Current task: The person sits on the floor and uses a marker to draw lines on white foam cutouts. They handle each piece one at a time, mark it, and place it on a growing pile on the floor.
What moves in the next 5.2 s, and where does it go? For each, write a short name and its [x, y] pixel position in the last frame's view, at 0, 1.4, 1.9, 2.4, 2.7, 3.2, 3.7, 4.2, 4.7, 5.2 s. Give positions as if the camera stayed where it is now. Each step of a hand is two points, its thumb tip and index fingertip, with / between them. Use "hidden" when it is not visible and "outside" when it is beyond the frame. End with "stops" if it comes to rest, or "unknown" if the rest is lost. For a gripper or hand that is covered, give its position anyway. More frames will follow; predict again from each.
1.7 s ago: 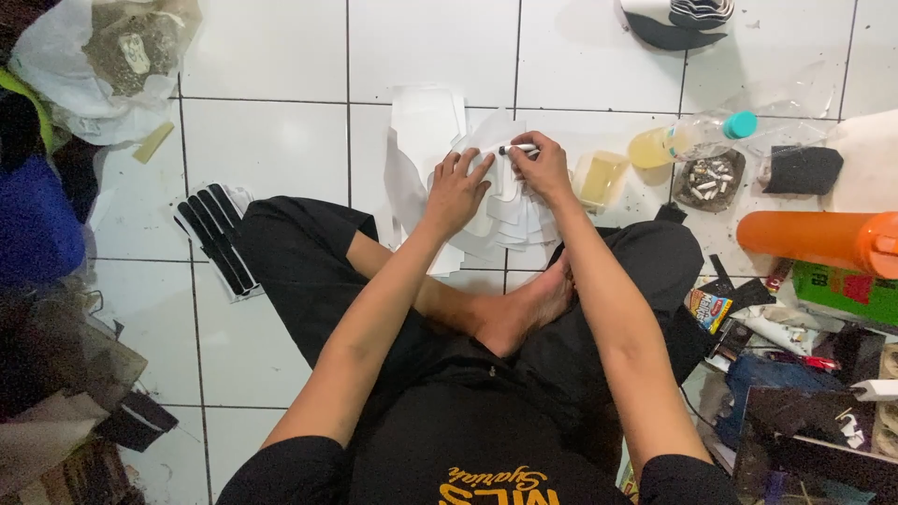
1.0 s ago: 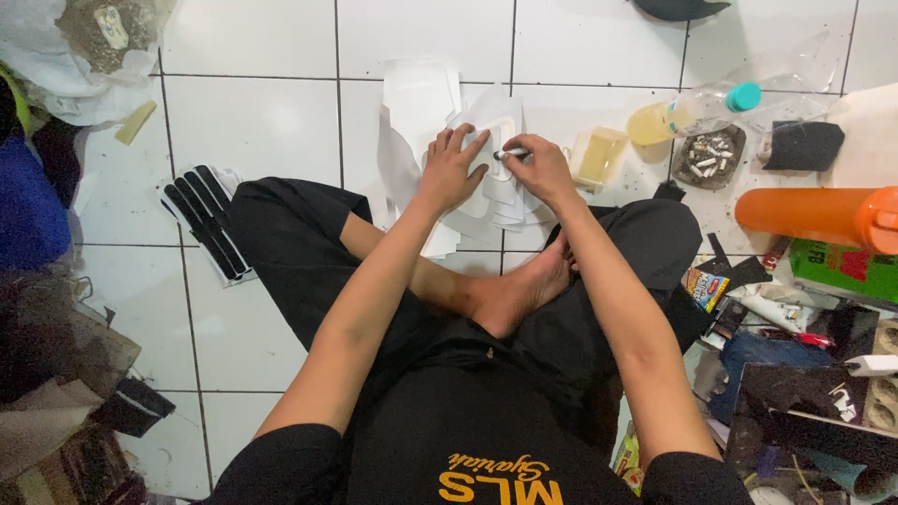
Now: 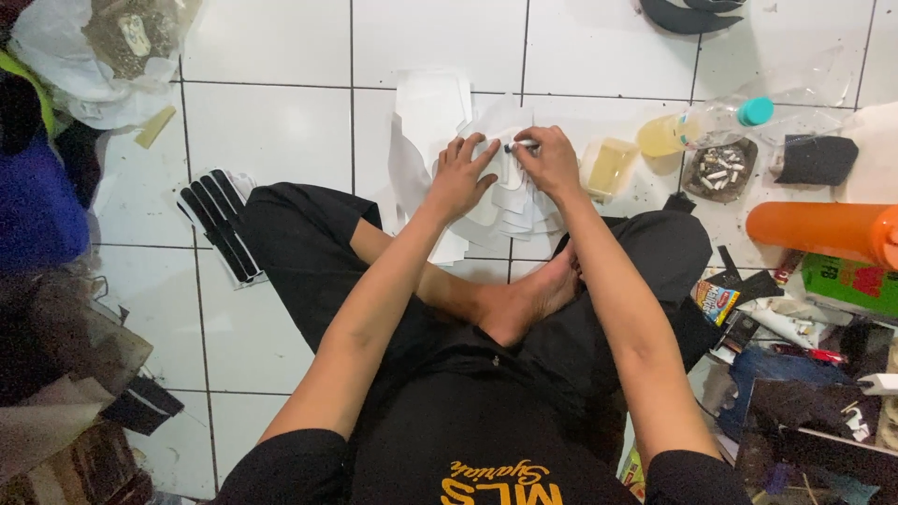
white marker with black tip: [522, 146] [573, 174] [522, 151] [513, 146] [510, 167] [508, 171] [508, 171] [509, 165] [636, 171] [620, 173]
curved grey and white foam cutout: [491, 147] [488, 129] [468, 119] stops
left hand: [494, 175]/[498, 143] [484, 108]/[473, 109] [491, 178]/[491, 158] [489, 180]/[490, 152] stops
right hand: [513, 148]/[514, 141] [566, 174]/[568, 167] [516, 150]/[514, 144] [503, 145]/[504, 140] [499, 166]/[500, 161] [498, 173]/[499, 167] [498, 175]/[500, 170] [501, 168]/[501, 162] [623, 173]/[632, 168] [610, 177]/[618, 172]

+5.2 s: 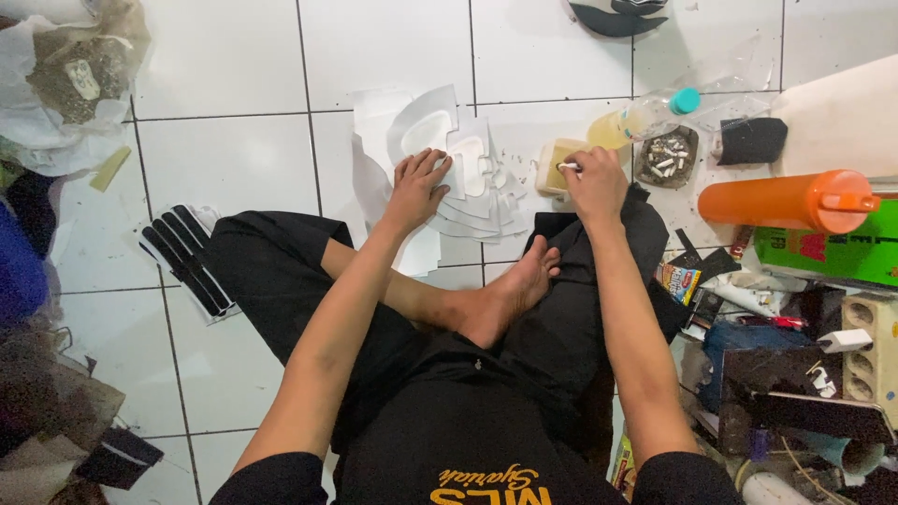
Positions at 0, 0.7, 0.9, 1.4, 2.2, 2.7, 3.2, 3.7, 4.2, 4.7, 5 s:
white marker with black tip: [570, 166] [569, 186] [570, 186] [485, 166] [468, 157] [470, 194] [471, 197] [474, 188] [471, 186] [468, 152] [469, 152]
right hand: [561, 170]/[568, 165] [559, 186]/[570, 186] [561, 184]/[570, 186] [479, 166]/[480, 157] [462, 155]/[461, 151] [461, 199]/[461, 192] [462, 203]/[462, 196] [464, 191]/[465, 187] [461, 187]/[463, 183] [459, 153]/[462, 148] [461, 152]/[463, 148]

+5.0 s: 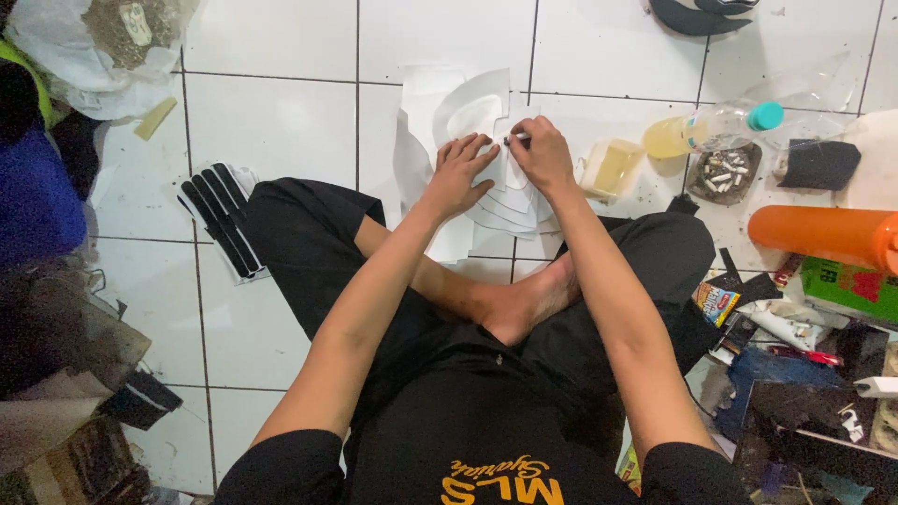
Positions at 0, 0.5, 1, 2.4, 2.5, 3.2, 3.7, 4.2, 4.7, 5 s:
white marker with black tip: [519, 137] [513, 183] [516, 180] [550, 198] [550, 196] [552, 189] [572, 158] [566, 173] [556, 169] [555, 158]
curved grey and white foam cutout: [471, 112] [471, 112] [471, 112] outside outside outside stops
left hand: [491, 185]/[498, 148] [489, 184]/[498, 149] [490, 183]/[499, 148] outside outside [525, 7]/outside [318, 203]/[327, 198] [269, 225]/[257, 219] [343, 217]/[299, 150] [348, 224]/[323, 194]
right hand: [511, 137]/[514, 133] [506, 188]/[506, 182] [505, 184]/[508, 179] [544, 196]/[544, 193] [544, 194]/[543, 191] [543, 187]/[542, 187] [565, 156]/[566, 152] [560, 168]/[558, 167] [551, 164]/[550, 163] [549, 155]/[549, 152]

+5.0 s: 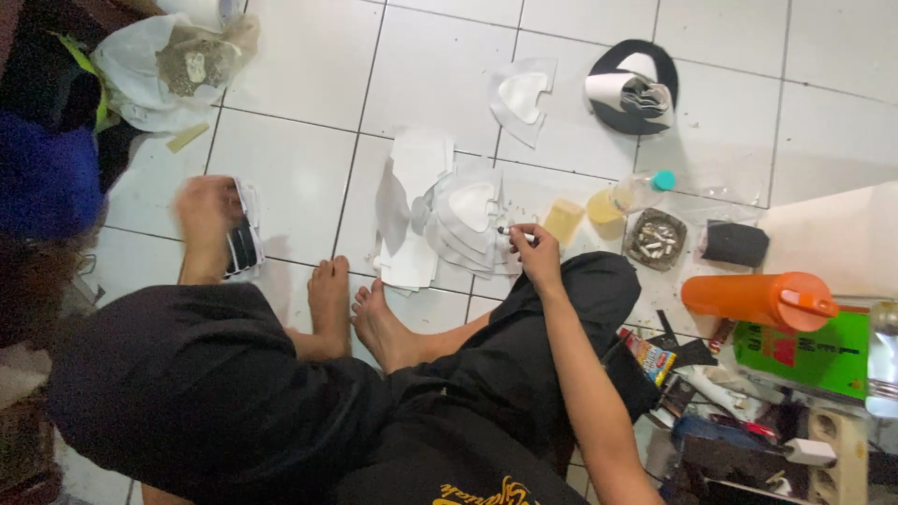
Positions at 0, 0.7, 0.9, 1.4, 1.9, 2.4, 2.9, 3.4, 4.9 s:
white marker with black tip: [518, 234] [526, 250] [530, 242] [528, 243] [529, 244] [514, 240] [516, 239] [512, 232] [589, 222]
stack of long white cutouts: [411, 208] [411, 208] [411, 208] [411, 208] [430, 206] [341, 194] [348, 173] stops
stack of curved grey and white foam cutouts: [467, 216] [467, 216] [467, 216] [467, 216] [467, 216] [467, 216] [496, 221] [486, 208] [410, 176]
left hand: [336, 265]/[321, 239] [316, 130]/[314, 139] [343, 119]/[332, 114] [410, 189]/[397, 190] [436, 235]/[414, 225] [342, 218]/[312, 203] [472, 229]/[446, 225] [468, 219]/[456, 202] [398, 172]/[388, 146]
right hand: [513, 230]/[514, 229] [519, 246]/[523, 246] [525, 237]/[526, 238] [521, 240]/[523, 237] [524, 240]/[524, 240] [507, 235]/[508, 234] [510, 234]/[510, 233] [508, 225]/[504, 225] [582, 222]/[588, 221]

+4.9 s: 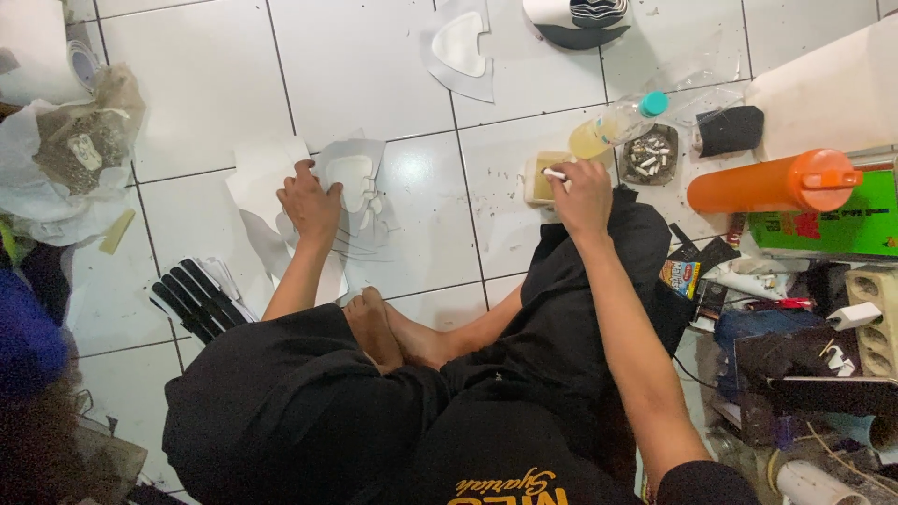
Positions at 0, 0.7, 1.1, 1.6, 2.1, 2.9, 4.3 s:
white marker with black tip: [556, 174] [562, 204] [561, 199] [525, 198] [459, 184] [459, 184] [457, 208]
curved grey and white foam cutout: hidden [421, 213] [432, 219] [424, 221] [426, 234] stops
left hand: [336, 189]/[312, 167] [419, 223]/[408, 214] [425, 224]/[408, 205] [432, 241]/[439, 203] [432, 233]/[437, 206] stops
right hand: [548, 177]/[553, 173] [556, 195]/[564, 206] [561, 190]/[566, 202] [521, 193]/[523, 199] [451, 189]/[453, 180] [450, 182]/[456, 182] [445, 208]/[451, 208]

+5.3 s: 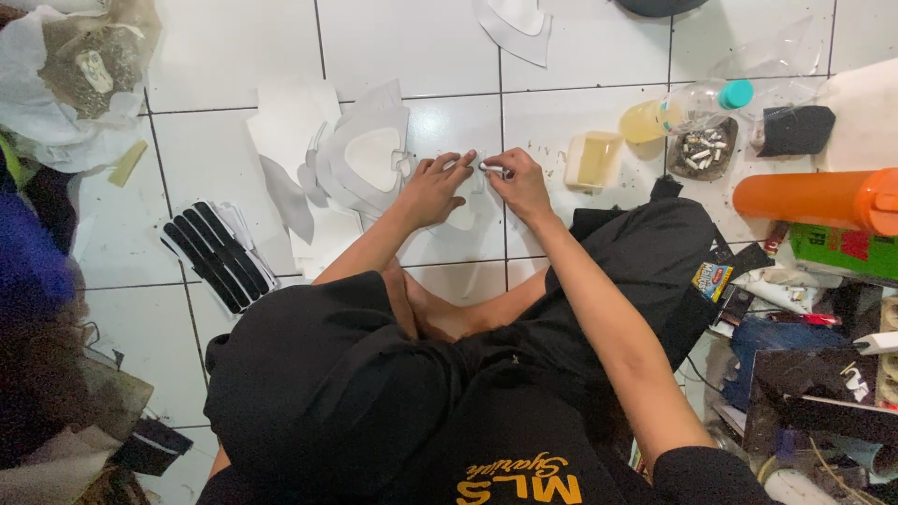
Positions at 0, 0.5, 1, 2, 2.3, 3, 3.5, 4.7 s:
white marker with black tip: [495, 168] [496, 173] [488, 196] [492, 149] [494, 151] [529, 179] [515, 160] [553, 171]
curved grey and white foam cutout: [457, 201] [457, 201] [457, 201] [457, 201] [457, 201] [453, 203] [448, 199] [443, 185]
left hand: [462, 202]/[470, 176] [463, 202]/[470, 175] [463, 199]/[470, 175] [463, 200]/[472, 173] [464, 199]/[472, 173] [456, 190]/[456, 150] [444, 212]/[440, 194] [447, 181]/[444, 157]
right hand: [487, 173]/[484, 162] [490, 178]/[488, 166] [482, 202]/[479, 193] [485, 153]/[485, 143] [486, 157]/[486, 147] [520, 183]/[524, 172] [525, 158]/[517, 158] [548, 175]/[549, 175]

